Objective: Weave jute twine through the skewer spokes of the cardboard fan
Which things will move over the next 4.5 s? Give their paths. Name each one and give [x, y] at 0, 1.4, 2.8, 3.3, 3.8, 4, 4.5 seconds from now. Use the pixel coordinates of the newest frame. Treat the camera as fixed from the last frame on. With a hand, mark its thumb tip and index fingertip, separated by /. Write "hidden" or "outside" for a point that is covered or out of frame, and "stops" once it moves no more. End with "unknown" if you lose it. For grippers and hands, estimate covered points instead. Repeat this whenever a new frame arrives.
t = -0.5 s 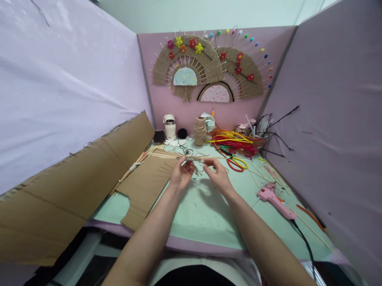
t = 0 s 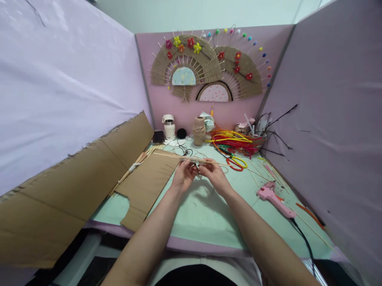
small semicircular cardboard fan with bare skewer spokes: [193, 160] [191, 161] [177, 158] [178, 157] [181, 157] [186, 157] [191, 159]
loose strand of jute twine: [212, 165] [202, 161] stops
left hand: [191, 159]/[189, 159] [195, 161]/[186, 158] [182, 155]/[171, 154] [183, 156]/[171, 156] [180, 155]/[176, 156] [182, 155]/[182, 157] [188, 157]/[186, 158]
right hand: [199, 167]/[202, 161] [203, 162]/[203, 161] [214, 162]/[214, 162] [217, 165]/[216, 165] [207, 161]/[209, 165] [209, 161]/[211, 165] [207, 167]/[206, 158]

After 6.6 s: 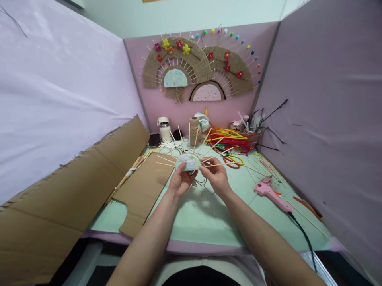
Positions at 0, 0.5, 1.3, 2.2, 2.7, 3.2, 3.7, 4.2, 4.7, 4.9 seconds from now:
small semicircular cardboard fan with bare skewer spokes: [187, 162] [185, 160] [186, 160] [198, 163] [198, 164] [198, 163] [199, 163] [198, 162] [188, 157] [183, 156]
left hand: [187, 160]/[187, 158] [185, 159]/[184, 157] [183, 159]/[183, 157] [195, 163]/[200, 174] [197, 166]/[198, 162] [203, 172]/[197, 156] [200, 168]/[198, 157] [198, 167]/[196, 159] unknown
right hand: [200, 167]/[203, 162] [200, 164]/[204, 161] [201, 163]/[201, 164] [201, 164]/[203, 167] [201, 165]/[201, 169] [202, 164]/[202, 167] [205, 163]/[204, 165] [205, 162]/[205, 165] [212, 163]/[214, 164] [213, 169]/[216, 169]

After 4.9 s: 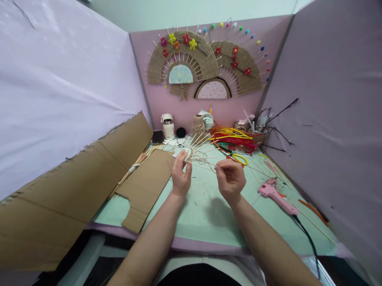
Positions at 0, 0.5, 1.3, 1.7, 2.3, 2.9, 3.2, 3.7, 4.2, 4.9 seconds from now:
small semicircular cardboard fan with bare skewer spokes: [187, 153] [188, 154] [195, 157] [195, 158] [193, 157] [193, 158] [194, 158] [193, 158] [181, 155] [185, 156]
loose strand of jute twine: [202, 160] [204, 159] [209, 162] [211, 163] [209, 162] [209, 162] [209, 162] [209, 162] [202, 159] [204, 159]
left hand: [191, 162]/[189, 154] [191, 163]/[190, 153] [190, 160]/[193, 156] [195, 164]/[194, 158] [193, 162]/[192, 158] [188, 162]/[192, 159] [194, 166]/[193, 158] [195, 163]/[192, 157] [183, 157]/[181, 154] [187, 160]/[183, 155]
right hand: [218, 167]/[220, 168] [227, 155]/[229, 155] [218, 157]/[218, 156] [217, 157]/[218, 157] [214, 159]/[214, 159] [213, 159]/[214, 159] [214, 159]/[214, 159] [214, 158]/[215, 159] [217, 156]/[219, 154] [222, 156]/[223, 155]

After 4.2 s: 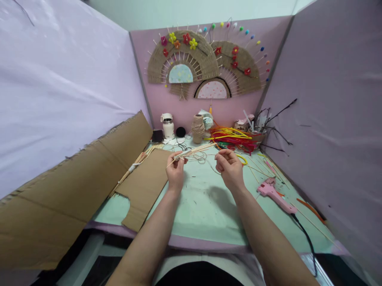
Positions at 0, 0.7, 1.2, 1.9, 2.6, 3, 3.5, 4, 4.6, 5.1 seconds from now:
small semicircular cardboard fan with bare skewer spokes: [181, 154] [185, 155] [186, 155] [192, 155] [192, 159] [192, 159] [193, 161] [189, 159] [191, 160] [187, 159]
left hand: [183, 156]/[181, 153] [187, 159]/[184, 154] [189, 159]/[185, 154] [185, 155]/[184, 155] [182, 154]/[184, 156] [188, 157]/[185, 157] [187, 156]/[184, 158] [186, 156]/[181, 159] [193, 160]/[188, 158] [182, 156]/[178, 159]
right hand: [218, 155]/[220, 153] [222, 155]/[223, 154] [225, 154]/[226, 153] [212, 156]/[214, 161] [208, 161]/[209, 166] [207, 162]/[207, 168] [208, 160]/[209, 166] [216, 156]/[216, 161] [227, 156]/[222, 153] [219, 155]/[217, 158]

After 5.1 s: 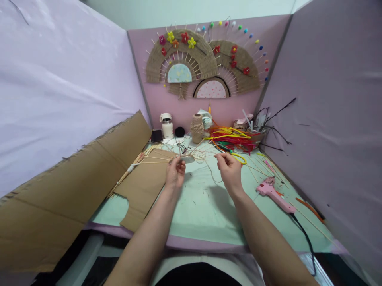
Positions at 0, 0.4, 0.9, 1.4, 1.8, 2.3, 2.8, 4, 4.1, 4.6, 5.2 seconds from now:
small semicircular cardboard fan with bare skewer spokes: [186, 159] [186, 159] [187, 157] [193, 160] [195, 160] [192, 160] [182, 156] [198, 155] [196, 157] [190, 157] [191, 162]
loose strand of jute twine: [203, 158] [201, 157] [200, 156] [202, 156] [205, 158] [204, 160] [204, 162] [209, 167] [208, 166] [208, 166] [211, 168]
left hand: [181, 156]/[176, 159] [177, 156]/[172, 160] [180, 156]/[175, 159] [186, 156]/[181, 160] [188, 158]/[184, 159] [186, 157]/[181, 160] [172, 154]/[169, 158] [190, 158]/[188, 154] [189, 159]/[188, 150] [186, 157]/[181, 150] [190, 161]/[187, 154]
right hand: [218, 155]/[215, 158] [211, 165]/[210, 169] [210, 160]/[214, 155] [204, 161]/[203, 159] [208, 161]/[207, 164] [210, 161]/[210, 164] [223, 157]/[222, 159] [207, 157]/[204, 156] [206, 158]/[203, 160] [206, 157]/[208, 165] [231, 147]/[230, 152]

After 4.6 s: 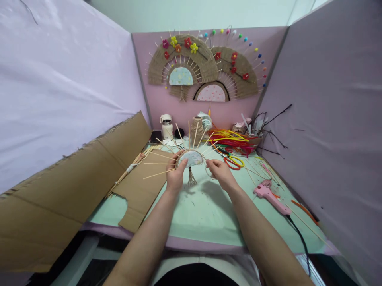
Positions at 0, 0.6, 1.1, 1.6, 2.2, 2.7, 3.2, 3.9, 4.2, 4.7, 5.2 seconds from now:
small semicircular cardboard fan with bare skewer spokes: [190, 158] [192, 163] [200, 170] [202, 172] [195, 165] [189, 160] [189, 160] [191, 163] [190, 164] [185, 162] [177, 160]
loose strand of jute twine: [207, 168] [210, 169] [220, 163] [220, 165] [207, 163] [205, 163] [209, 172] [201, 173] [199, 175] [195, 176] [200, 159]
left hand: [187, 158]/[181, 152] [191, 162]/[188, 156] [204, 173]/[203, 165] [207, 176]/[205, 167] [193, 165]/[190, 158] [184, 158]/[178, 154] [183, 158]/[178, 153] [189, 168]/[187, 149] [187, 166]/[187, 149] [182, 160]/[182, 149] [174, 159]/[174, 149]
right hand: [206, 159]/[207, 167] [231, 149]/[230, 154] [237, 147]/[232, 148] [235, 147]/[231, 150] [213, 168]/[214, 173] [210, 167]/[207, 168] [203, 166]/[200, 163] [202, 165]/[198, 165] [201, 167]/[199, 166] [195, 171]/[197, 172] [210, 158]/[214, 167]

